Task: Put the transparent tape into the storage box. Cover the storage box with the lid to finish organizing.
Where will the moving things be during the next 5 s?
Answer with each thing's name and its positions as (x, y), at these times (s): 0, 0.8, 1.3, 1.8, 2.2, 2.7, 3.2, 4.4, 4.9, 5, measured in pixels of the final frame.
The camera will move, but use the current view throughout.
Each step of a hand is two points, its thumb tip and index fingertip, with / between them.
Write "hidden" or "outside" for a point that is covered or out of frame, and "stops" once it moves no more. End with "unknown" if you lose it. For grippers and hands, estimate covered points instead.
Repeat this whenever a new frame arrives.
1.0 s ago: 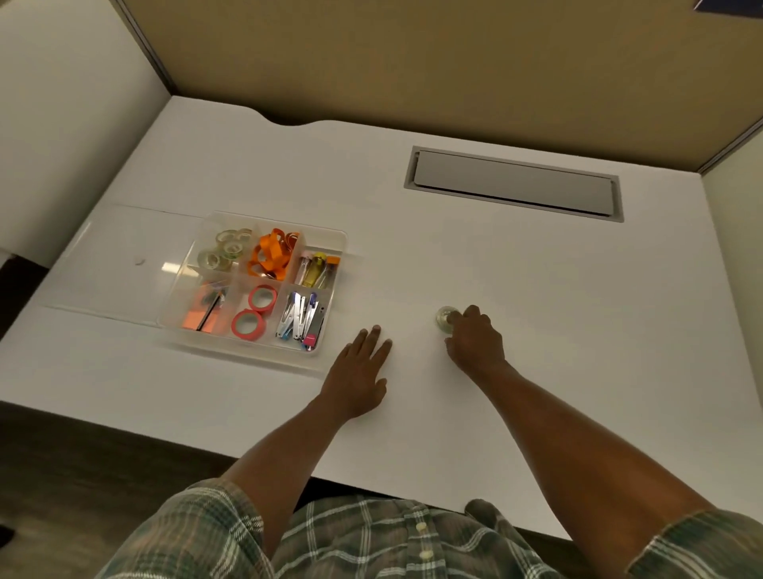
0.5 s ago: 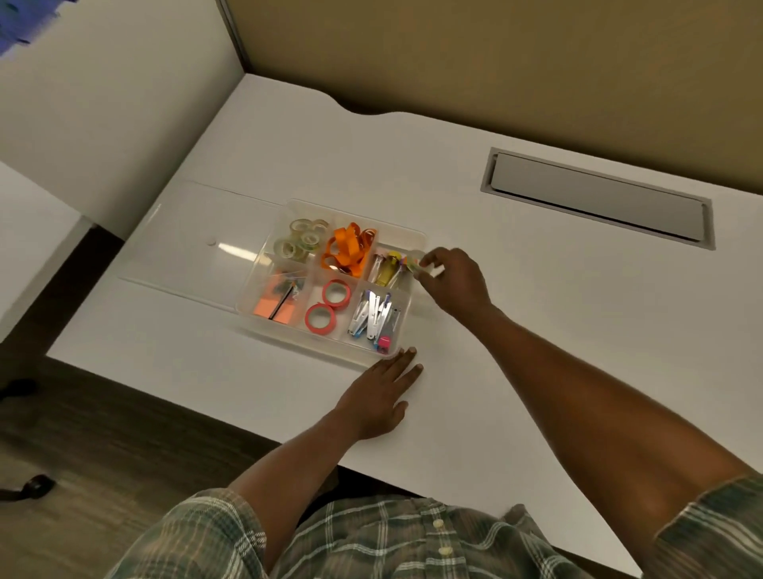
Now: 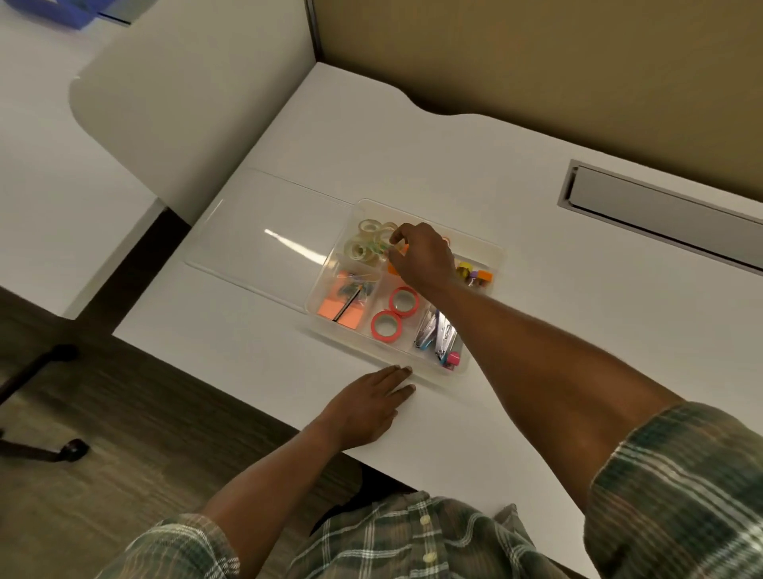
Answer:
transparent tape roll: (397, 247) (513, 289) stops
clear compartment storage box: (405, 290) (405, 290) (408, 290) (506, 329) (541, 344) stops
clear plastic lid: (277, 238) (277, 238) (277, 238) (277, 238) (277, 238) (277, 238) (306, 255) (361, 270) (478, 179) (518, 182)
left hand: (394, 410)/(410, 383) (302, 301)/(294, 298) (323, 285)/(331, 282) (418, 321)/(424, 314) (453, 331)/(454, 323) (357, 320)/(332, 287) (375, 339)/(359, 311) (277, 275)/(263, 272) (378, 187)/(388, 206) (397, 174)/(422, 197)
right hand: (391, 250)/(395, 242) (432, 256)/(446, 237) (491, 316)/(490, 310) (601, 365)/(594, 354) (638, 379)/(638, 368) (526, 310)/(551, 284) (393, 288)/(411, 268) (426, 283)/(421, 276) (597, 239)/(597, 217) (644, 242)/(644, 223)

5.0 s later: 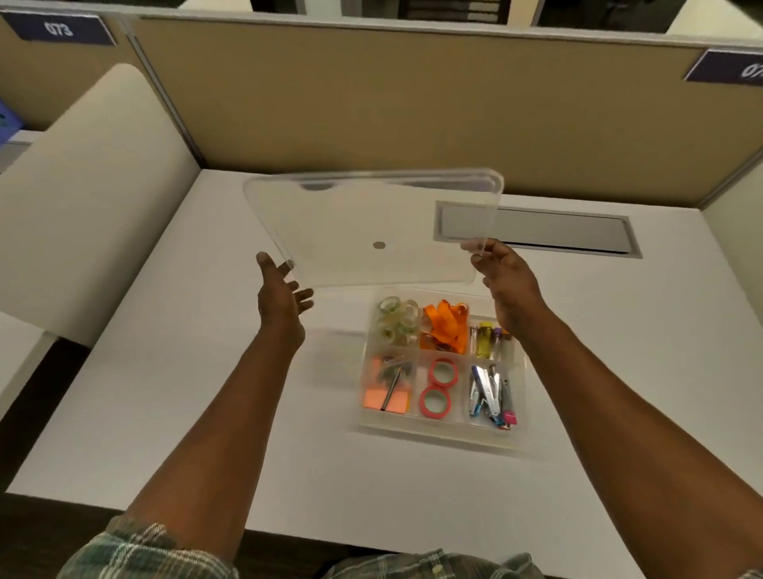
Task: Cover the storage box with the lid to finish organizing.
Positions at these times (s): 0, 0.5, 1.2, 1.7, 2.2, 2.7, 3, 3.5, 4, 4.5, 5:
clear compartment storage box: (444, 363) (444, 363) (444, 363) (444, 363) (444, 363) (444, 363) (445, 363) (446, 361) (425, 352) (297, 321) (231, 312)
clear plastic lid: (378, 234) (447, 325) (440, 349) (441, 351) (441, 353) (439, 353) (440, 355) (442, 354) (426, 344) (303, 314) (241, 306)
left hand: (262, 255)/(297, 266) (371, 316)/(366, 297) (366, 339)/(367, 313) (367, 363)/(364, 363) (359, 411)/(358, 403) (417, 337)/(393, 282) (407, 357)/(395, 280) (407, 357)/(387, 295) (392, 372)/(362, 332) (282, 339)/(258, 308) (257, 340)/(229, 307)
right hand: (473, 259)/(465, 246) (556, 320)/(546, 303) (538, 385)/(536, 352) (530, 400)/(525, 390) (530, 439)/(519, 401) (490, 361)/(518, 302) (491, 373)/(508, 296) (496, 342)/(529, 309) (475, 361)/(510, 334) (337, 330)/(374, 299) (282, 328)/(310, 286)

